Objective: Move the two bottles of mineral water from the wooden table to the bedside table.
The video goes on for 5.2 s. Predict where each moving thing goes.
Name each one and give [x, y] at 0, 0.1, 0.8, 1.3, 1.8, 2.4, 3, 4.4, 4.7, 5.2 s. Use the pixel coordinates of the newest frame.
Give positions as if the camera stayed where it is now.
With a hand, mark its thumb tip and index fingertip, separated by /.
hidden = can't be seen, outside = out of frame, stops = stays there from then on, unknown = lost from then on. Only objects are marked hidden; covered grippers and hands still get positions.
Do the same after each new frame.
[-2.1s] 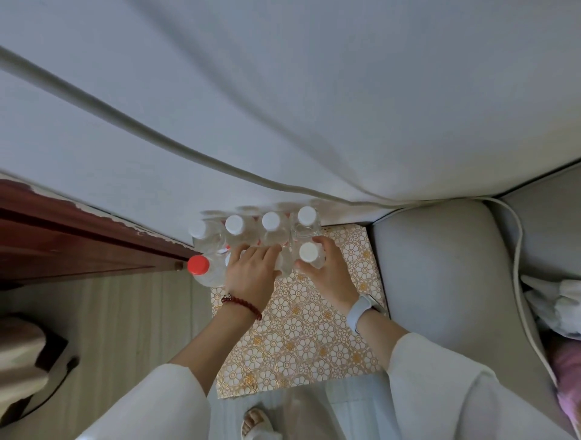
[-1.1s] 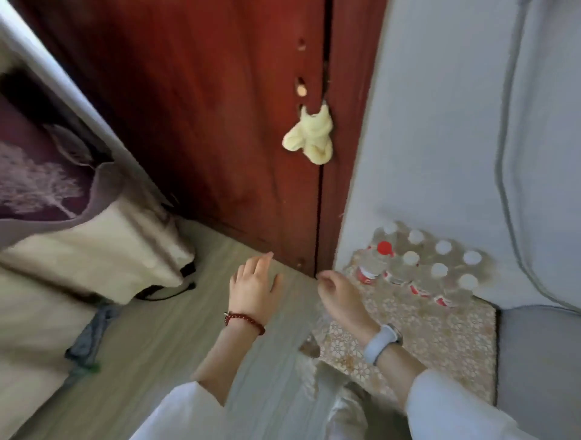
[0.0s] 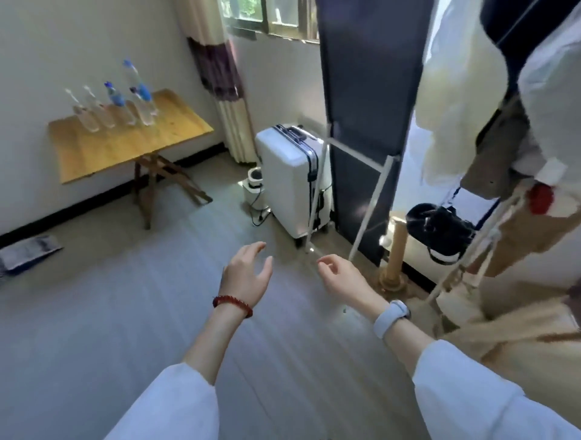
white-capped water bottle with red and white label: [84, 115] [84, 115] [84, 115] [84, 115] [84, 115] [70, 107] [129, 113] outside hidden hidden
white-capped water bottle with red and white label: [101, 111] [101, 111] [101, 111] [101, 111] [101, 111] [94, 113] [151, 126] outside hidden hidden
left hand: [270, 260]/[266, 247] [228, 233]/[224, 225] [102, 137]/[100, 136] [72, 103]/[68, 102] [72, 108]/[58, 104] [72, 98]/[68, 98] [123, 95]/[138, 102] outside unknown
right hand: [320, 265]/[316, 265] [272, 231]/[270, 232] [144, 132]/[144, 135] [107, 101]/[107, 102] [87, 104]/[98, 97] [86, 108]/[92, 104] [144, 111]/[156, 114] outside unknown

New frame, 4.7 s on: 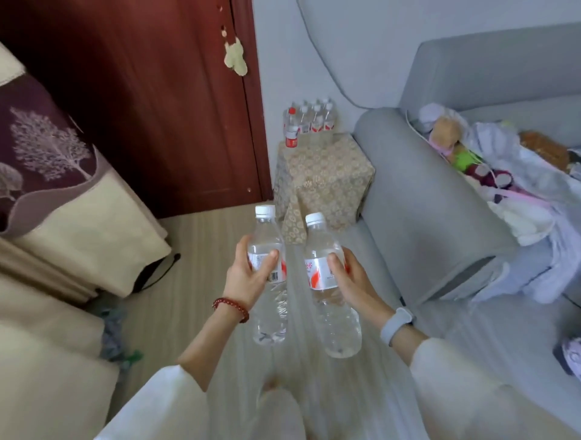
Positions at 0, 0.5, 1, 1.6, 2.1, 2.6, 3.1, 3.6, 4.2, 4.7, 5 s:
white-capped water bottle with red and white label: [268, 277] [282, 139] [293, 124] [297, 139] stops
white-capped water bottle with red and white label: [330, 286] [318, 138] [317, 125] [311, 135] stops
left hand: [272, 254]/[250, 235] [288, 129]/[276, 118] [300, 124]/[289, 115] [302, 139]/[293, 130] [301, 136]/[290, 131] [301, 135]/[289, 130] [298, 134]/[284, 128] [201, 170]/[190, 172] outside unknown
right hand: [328, 258]/[324, 255] [314, 127]/[320, 119] [312, 124]/[319, 115] [312, 133]/[311, 125] [310, 132]/[312, 126] [307, 128]/[310, 123] [312, 129]/[317, 126] [230, 148]/[228, 154] outside unknown

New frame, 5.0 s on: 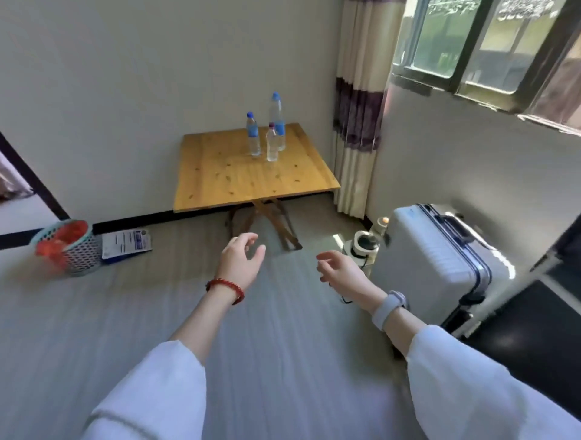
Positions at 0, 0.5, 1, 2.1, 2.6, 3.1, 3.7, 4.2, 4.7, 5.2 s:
small blue-capped water bottle: [253, 134] [253, 134] [253, 134] [276, 130] [347, 200] outside hidden hidden hidden hidden
clear purple-capped bottle: [271, 143] [271, 143] [271, 143] [295, 142] [350, 225] outside hidden hidden hidden hidden
left hand: [263, 252]/[260, 244] [255, 147]/[252, 144] [244, 128]/[239, 126] [282, 125]/[284, 132] [362, 208]/[376, 201] outside unknown
right hand: [320, 266]/[317, 263] [289, 158]/[287, 159] [270, 136]/[279, 133] [295, 139]/[306, 138] [364, 222]/[384, 232] outside unknown

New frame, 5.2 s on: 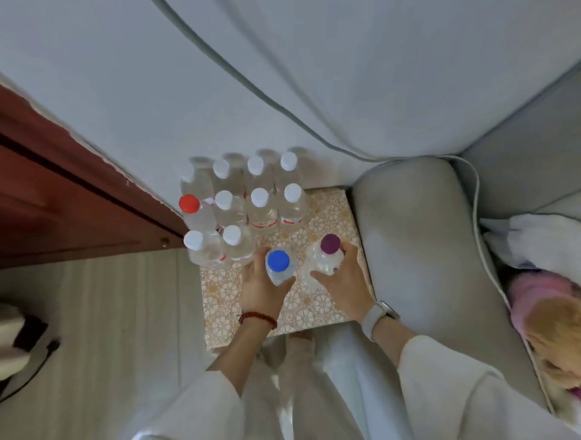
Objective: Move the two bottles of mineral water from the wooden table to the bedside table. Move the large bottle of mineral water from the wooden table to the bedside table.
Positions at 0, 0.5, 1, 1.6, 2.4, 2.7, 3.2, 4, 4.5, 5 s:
small blue-capped water bottle: [279, 267] [281, 256] [279, 248] [273, 235] stops
clear purple-capped bottle: [325, 257] [315, 260] [308, 250] [300, 233] stops
left hand: [294, 277]/[271, 249] [291, 263]/[273, 232] [277, 254]/[270, 237] [268, 243]/[264, 226] outside unknown
right hand: [310, 271]/[332, 246] [307, 268]/[317, 236] [307, 248]/[312, 234] [294, 236]/[298, 216] outside unknown

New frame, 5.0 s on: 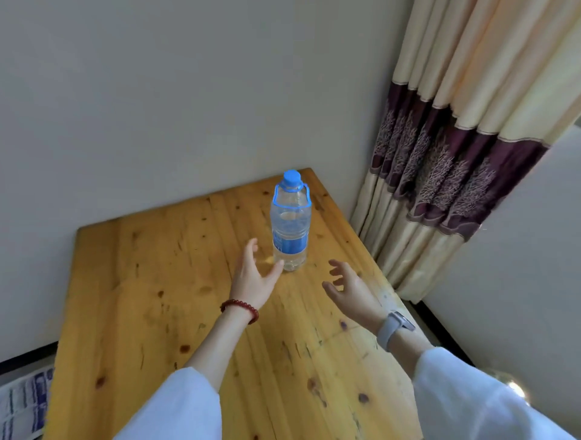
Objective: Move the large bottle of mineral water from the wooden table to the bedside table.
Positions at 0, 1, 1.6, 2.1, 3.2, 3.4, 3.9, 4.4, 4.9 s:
large water bottle with blue cap and handle: [290, 223] [337, 298] hidden hidden hidden hidden hidden hidden hidden
left hand: [284, 258]/[256, 234] [352, 286]/[333, 280] unknown
right hand: [320, 278]/[328, 257] [331, 332]/[353, 299] unknown

